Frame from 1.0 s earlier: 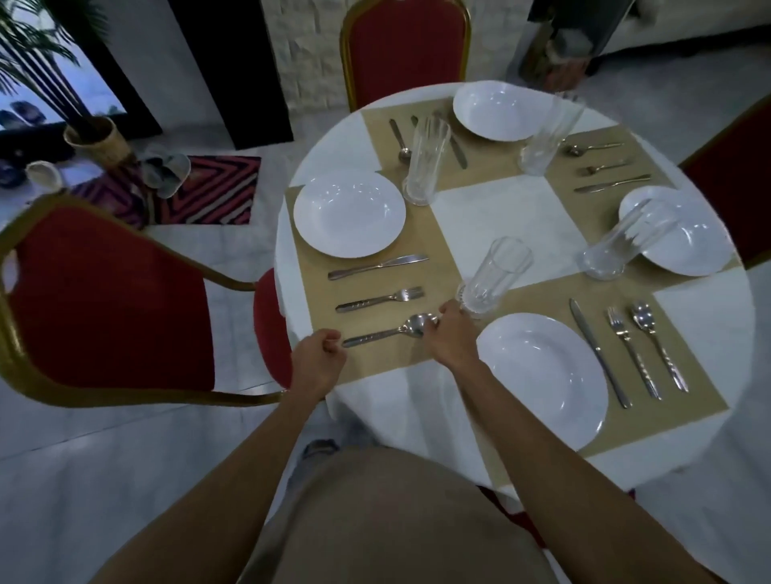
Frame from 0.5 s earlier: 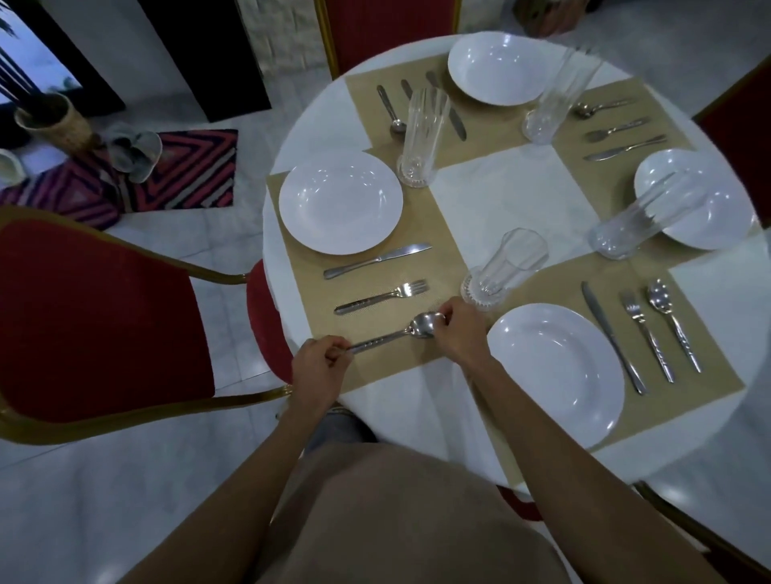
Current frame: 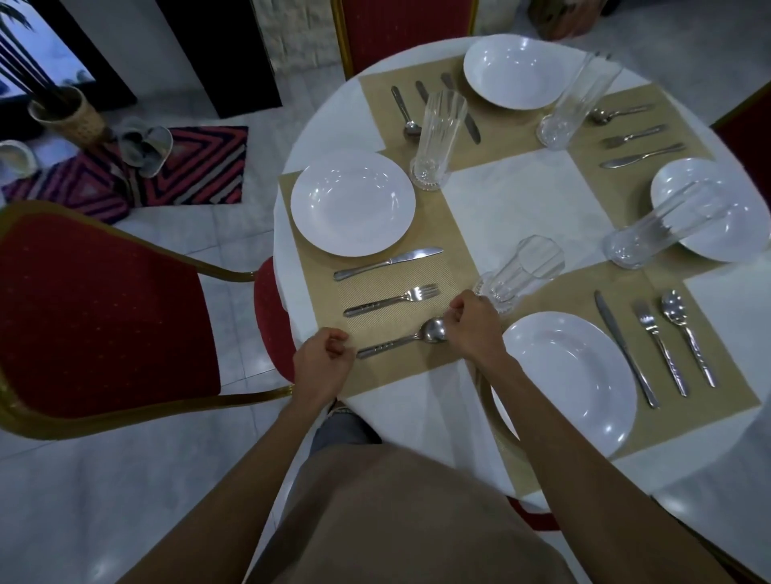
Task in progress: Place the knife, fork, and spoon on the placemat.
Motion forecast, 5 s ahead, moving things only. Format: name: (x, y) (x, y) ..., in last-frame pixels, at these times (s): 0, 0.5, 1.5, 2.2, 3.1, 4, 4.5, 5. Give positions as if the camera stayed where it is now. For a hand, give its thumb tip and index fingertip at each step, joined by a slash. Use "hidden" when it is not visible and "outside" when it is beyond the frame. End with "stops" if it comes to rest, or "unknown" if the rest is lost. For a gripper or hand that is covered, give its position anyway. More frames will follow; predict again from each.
left hand: (350, 351)/(349, 341) (352, 322)/(352, 312) (331, 277)/(339, 269) (346, 306)/(343, 297) (353, 322)/(352, 315) (353, 321)/(351, 315) (352, 321)/(352, 315) (352, 318)/(350, 308)
right hand: (452, 316)/(452, 308) (418, 304)/(403, 292) (405, 287)/(394, 263) (411, 299)/(394, 279) (423, 318)/(410, 298) (433, 324)/(428, 305) (434, 324)/(436, 317) (459, 314)/(460, 317)

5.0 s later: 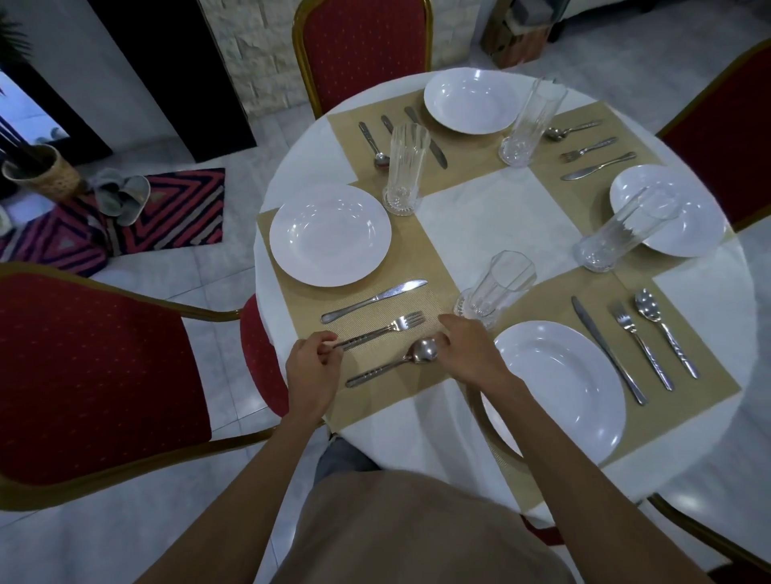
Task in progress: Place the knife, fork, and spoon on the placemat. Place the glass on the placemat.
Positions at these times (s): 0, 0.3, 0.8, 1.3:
metal fork: (379, 332) (352, 343) hidden hidden
left hand: (338, 347)/(336, 338) (416, 317)/(416, 308) (461, 298)/(472, 276) (467, 298)/(475, 273)
right hand: (442, 333)/(444, 336) (511, 327)/(502, 330) (488, 310)/(503, 295) (485, 303)/(501, 294)

